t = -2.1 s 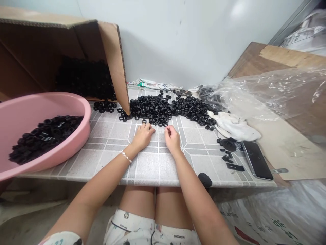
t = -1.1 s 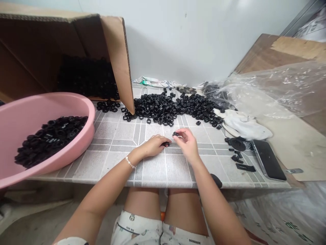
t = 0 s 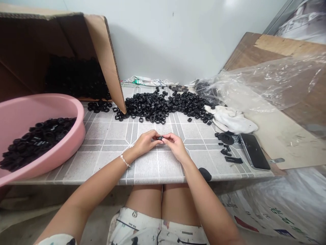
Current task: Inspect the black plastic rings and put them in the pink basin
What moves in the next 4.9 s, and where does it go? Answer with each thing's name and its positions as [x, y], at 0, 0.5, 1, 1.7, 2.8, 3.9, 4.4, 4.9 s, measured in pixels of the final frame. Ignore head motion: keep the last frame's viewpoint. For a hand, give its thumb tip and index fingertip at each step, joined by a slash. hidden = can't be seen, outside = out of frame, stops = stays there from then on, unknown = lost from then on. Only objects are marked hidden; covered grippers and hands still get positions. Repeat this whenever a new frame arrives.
left hand: [163, 142]/[159, 139] [163, 136]/[159, 132] [165, 142]/[164, 133] [164, 138]/[165, 138] [164, 138]/[163, 136] [164, 137]/[162, 138] [162, 135]/[163, 140] [163, 138]/[161, 140]
right hand: [162, 139]/[163, 138] [168, 133]/[166, 132] [166, 135]/[168, 142] [167, 135]/[167, 141] [165, 136]/[165, 141] [165, 137]/[162, 138] stops

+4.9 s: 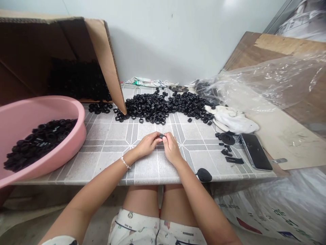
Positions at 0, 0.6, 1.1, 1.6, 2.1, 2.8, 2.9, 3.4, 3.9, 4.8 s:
black plastic ring: [161, 136] [82, 107] [64, 114] hidden hidden hidden hidden hidden hidden hidden
black plastic ring: [162, 136] [83, 107] [64, 115] hidden hidden hidden hidden hidden hidden hidden
black plastic ring: hidden hidden hidden hidden hidden [179, 118] [173, 119] [159, 130] [156, 134] [157, 133]
left hand: [162, 139]/[161, 141] [91, 106]/[84, 102] [69, 114]/[67, 100] [106, 110]/[106, 98] [155, 133]/[155, 128] [151, 132]/[154, 133] [153, 132]/[157, 131] [154, 129]/[156, 127] [154, 129]/[151, 126] [157, 137]/[155, 128]
right hand: [164, 137]/[162, 140] [167, 135]/[165, 135] [166, 135]/[161, 140] [165, 136]/[161, 143] [167, 135]/[162, 140] [177, 120]/[176, 119] [170, 120]/[170, 119] [162, 130]/[161, 126] [155, 136]/[156, 133] [157, 135]/[157, 132]

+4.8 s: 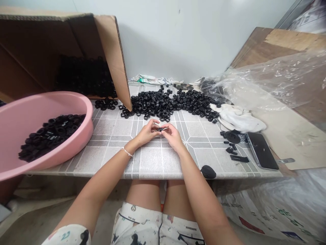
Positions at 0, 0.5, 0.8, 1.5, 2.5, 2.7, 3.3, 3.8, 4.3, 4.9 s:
black plastic ring: [159, 129] [161, 126] [161, 126] [160, 121] [160, 125] [162, 126] [163, 128] [164, 128] [163, 126] [159, 120]
black plastic ring: [161, 129] [163, 126] [162, 126] [161, 121] [161, 125] [162, 126] [164, 128] [165, 128] [163, 126] [160, 120]
left hand: [162, 133]/[159, 124] [162, 129]/[161, 125] [163, 130]/[162, 126] [160, 125]/[157, 122] [161, 126]/[159, 125] [161, 126]/[161, 128] [163, 129]/[163, 131] [165, 132]/[167, 128] [163, 127]/[164, 127] [159, 123]/[159, 117]
right hand: [162, 131]/[162, 128] [163, 129]/[163, 124] [164, 128]/[164, 125] [167, 124]/[164, 122] [164, 126]/[164, 123] [161, 128]/[161, 126] [165, 127]/[164, 133] [169, 123]/[161, 130] [166, 125]/[165, 132] [168, 124]/[163, 128]

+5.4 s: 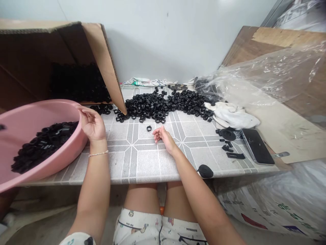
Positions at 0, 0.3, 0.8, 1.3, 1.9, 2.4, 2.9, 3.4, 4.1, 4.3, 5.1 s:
black plastic ring: [149, 128] [149, 128] [158, 136] [157, 139] [149, 133] [150, 132] [154, 130] [153, 131] [156, 132] [155, 133] [152, 129]
black plastic ring: hidden hidden hidden [173, 111] [153, 131] [153, 132] [156, 129] [155, 131] [158, 132] [157, 133] [154, 129]
left hand: [77, 112]/[77, 106] [138, 120]/[140, 119] [158, 139]/[158, 139] [160, 143]/[159, 141] [154, 136]/[155, 130] [154, 136]/[155, 127] [155, 132]/[153, 129] [156, 134]/[155, 132] [155, 130]/[154, 133] [155, 130]/[154, 134] [153, 129]/[153, 131]
right hand: [163, 125]/[153, 135] [162, 125]/[155, 134] [173, 120]/[172, 119] [172, 113]/[171, 110] [154, 133]/[156, 131] [154, 135]/[152, 131] [155, 132]/[156, 129] [155, 133]/[156, 131] [154, 134]/[154, 133] [155, 134]/[156, 137] [155, 133]/[154, 128]

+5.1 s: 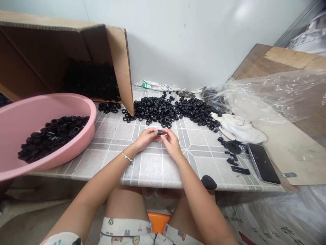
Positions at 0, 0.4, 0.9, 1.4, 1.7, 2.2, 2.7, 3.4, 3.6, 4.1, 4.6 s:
black plastic ring: [160, 132] [161, 133] [162, 131] [164, 132] [161, 134] [163, 131] [162, 133] [162, 135] [163, 134] [163, 136] [156, 124]
black plastic ring: [161, 132] [162, 133] [162, 132] [164, 132] [162, 134] [164, 131] [162, 133] [162, 135] [164, 134] [163, 136] [156, 124]
left hand: [161, 132]/[160, 133] [162, 134]/[164, 131] [159, 128]/[162, 129] [163, 134]/[162, 130] [162, 131]/[160, 135] [158, 128]/[161, 130] [163, 133]/[162, 139] [162, 131]/[160, 142] [164, 134]/[162, 142] [163, 139]/[163, 138] [159, 128]/[156, 122]
right hand: [162, 135]/[161, 130] [164, 134]/[162, 132] [163, 133]/[163, 133] [166, 132]/[164, 134] [163, 135]/[162, 132] [165, 133]/[164, 131] [164, 134]/[162, 134] [164, 134]/[163, 136] [165, 134]/[164, 137] [166, 131]/[163, 139] [181, 125]/[171, 133]

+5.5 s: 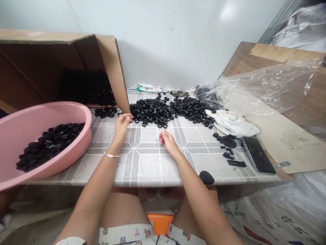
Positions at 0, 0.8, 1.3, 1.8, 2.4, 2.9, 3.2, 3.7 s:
black plastic ring: hidden hidden [180, 126] [157, 133] [157, 133] [156, 136] [158, 135] [154, 130]
left hand: [129, 117]/[131, 116] [154, 138]/[160, 135] [153, 133]/[155, 131] [155, 135]/[155, 131] [156, 137]/[155, 133] [157, 139]/[153, 136] [158, 137]/[154, 135] [153, 132]/[150, 131]
right hand: [162, 131]/[160, 138] [211, 130]/[209, 132] [181, 127]/[180, 124] [159, 136]/[159, 131] [157, 136]/[158, 134] [156, 137]/[158, 139] [165, 128]/[161, 138] [160, 132]/[156, 135]

